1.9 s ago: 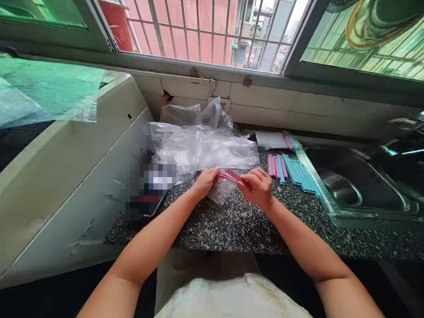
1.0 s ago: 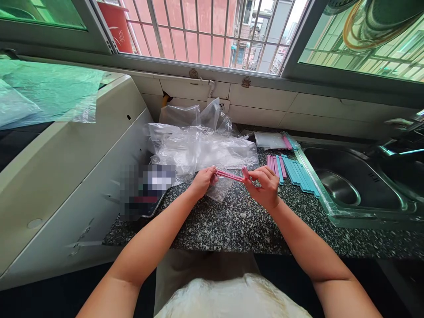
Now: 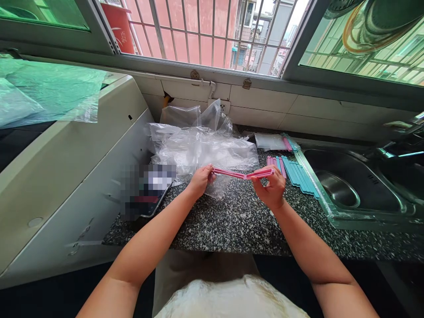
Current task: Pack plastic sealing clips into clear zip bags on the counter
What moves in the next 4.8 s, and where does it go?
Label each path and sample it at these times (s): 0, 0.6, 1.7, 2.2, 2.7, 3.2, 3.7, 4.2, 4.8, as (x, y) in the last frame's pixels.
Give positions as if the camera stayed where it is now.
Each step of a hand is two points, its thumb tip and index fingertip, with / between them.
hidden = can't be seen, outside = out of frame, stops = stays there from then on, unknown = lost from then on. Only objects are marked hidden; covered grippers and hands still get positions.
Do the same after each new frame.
pink sealing clip: (243, 176) (246, 174) (245, 175) (245, 177) (246, 176) (253, 173) (245, 176) (245, 178) (243, 180)
left hand: (215, 162)/(213, 171) (212, 160)/(210, 168) (212, 161)/(212, 171) (213, 162)/(213, 172) (218, 167)/(217, 171) (223, 174)/(220, 174) stops
right hand: (252, 175)/(255, 178) (257, 176)/(258, 176) (253, 177)/(254, 176) (241, 178)/(243, 177) (243, 178)/(245, 178) (249, 173)/(251, 173) (242, 178)/(245, 178) (242, 179)/(244, 180) (240, 182)/(242, 181)

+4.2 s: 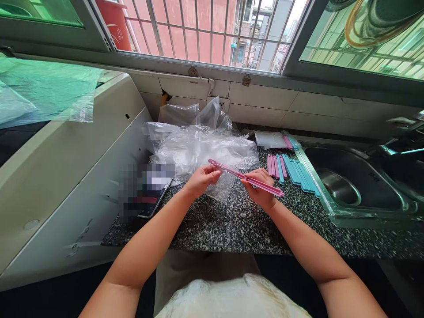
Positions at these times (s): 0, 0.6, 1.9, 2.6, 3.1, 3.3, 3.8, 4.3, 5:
pink sealing clip: (245, 178) (243, 179) (237, 176) (228, 172) (227, 172) stops

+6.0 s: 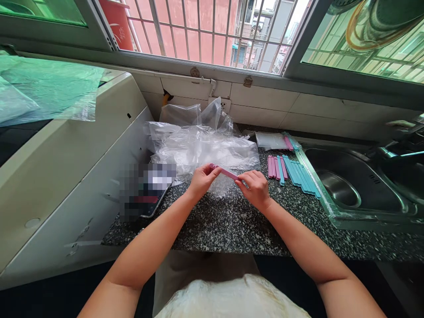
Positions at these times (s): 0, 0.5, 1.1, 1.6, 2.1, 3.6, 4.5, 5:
pink sealing clip: (226, 172) (228, 180) (228, 183) (228, 183) (228, 183) (229, 179) (235, 173) (235, 172)
small clear plastic bag: (222, 185) (221, 189) (221, 193) (220, 192) (220, 192) (223, 191) (233, 187) (233, 187)
left hand: (223, 168)/(218, 174) (227, 177)/(223, 180) (228, 179)/(225, 181) (228, 179)/(224, 182) (228, 179)/(224, 184) (227, 175)/(226, 181) (231, 182)/(226, 186) (231, 183)/(226, 186)
right hand: (235, 180)/(237, 180) (234, 186)/(235, 178) (231, 189)/(232, 190) (231, 188)/(231, 190) (231, 188)/(232, 190) (233, 183)/(234, 185) (242, 177)/(243, 180) (242, 177)/(242, 179)

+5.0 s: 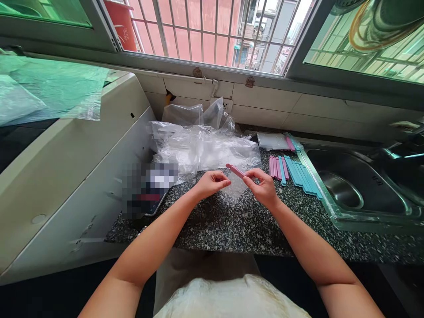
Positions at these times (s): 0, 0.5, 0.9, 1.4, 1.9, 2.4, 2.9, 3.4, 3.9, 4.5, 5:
pink sealing clip: (237, 172) (245, 166) (242, 169) (232, 179) (236, 176) (234, 169) (231, 165) (226, 160) (233, 170) (230, 175) (251, 168)
small clear plastic bag: (235, 186) (241, 181) (238, 182) (231, 191) (233, 188) (232, 181) (231, 178) (229, 173) (232, 183) (226, 185) (245, 177)
left hand: (232, 182)/(227, 185) (232, 183)/(226, 187) (230, 184)/(224, 188) (231, 180)/(225, 180) (228, 176)/(223, 180) (225, 170)/(220, 174) (222, 167)/(217, 172) (217, 162)/(215, 167) (224, 170)/(219, 174) (226, 170)/(219, 175) (247, 166)/(240, 169)
right hand: (243, 177)/(244, 178) (251, 172)/(251, 174) (248, 174)/(248, 175) (238, 184)/(238, 185) (239, 180)/(240, 177) (240, 178)/(244, 181) (239, 178)/(242, 181) (240, 179)/(242, 184) (243, 175)/(243, 176) (239, 183)/(239, 182) (258, 175)/(257, 174)

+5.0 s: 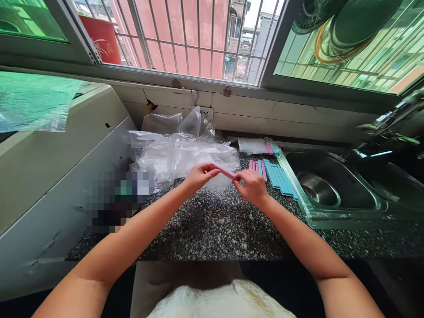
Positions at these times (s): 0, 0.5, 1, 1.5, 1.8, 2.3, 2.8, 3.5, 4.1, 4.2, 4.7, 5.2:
pink sealing clip: (226, 173) (262, 143) (264, 143) (264, 145) stops
small clear plastic bag: (221, 182) (251, 148) (255, 146) (250, 147) stops
small clear plastic bag: hidden hidden hidden hidden (233, 141) (233, 137) (236, 145) (210, 186) (210, 186) (209, 186) (208, 190) (209, 191)
left hand: (221, 171)/(215, 174) (251, 146)/(250, 150) (254, 142)/(252, 144) (245, 139)/(245, 139) (234, 140)/(231, 136) (231, 135)/(229, 136) (235, 140)/(233, 142) (203, 186)/(202, 187) (201, 185)/(200, 186) (200, 184)/(200, 184) (200, 184)/(198, 186) (199, 183)/(197, 187)
right hand: (234, 179)/(234, 179) (265, 152)/(266, 155) (261, 147)/(263, 144) (262, 148)/(263, 148) (267, 149)/(270, 152) (264, 151)/(267, 153) (254, 154)/(254, 157) (219, 181)/(218, 183) (221, 185)/(221, 189) stops

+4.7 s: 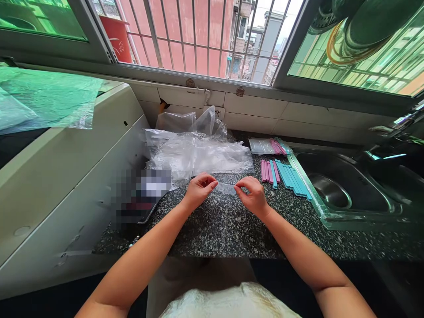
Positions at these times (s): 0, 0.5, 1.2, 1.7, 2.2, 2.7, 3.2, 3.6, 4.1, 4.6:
small clear plastic bag: (226, 188) (226, 190) (227, 188) (223, 182) (226, 181) (230, 179) (228, 181) stops
left hand: (218, 182)/(215, 185) (217, 182)/(214, 186) (219, 184)/(216, 186) (213, 177)/(211, 180) (219, 182)/(216, 182) (224, 188)/(223, 187) (224, 187)/(222, 186) (223, 183)/(220, 186) (217, 184)/(214, 187) (212, 184)/(211, 186)

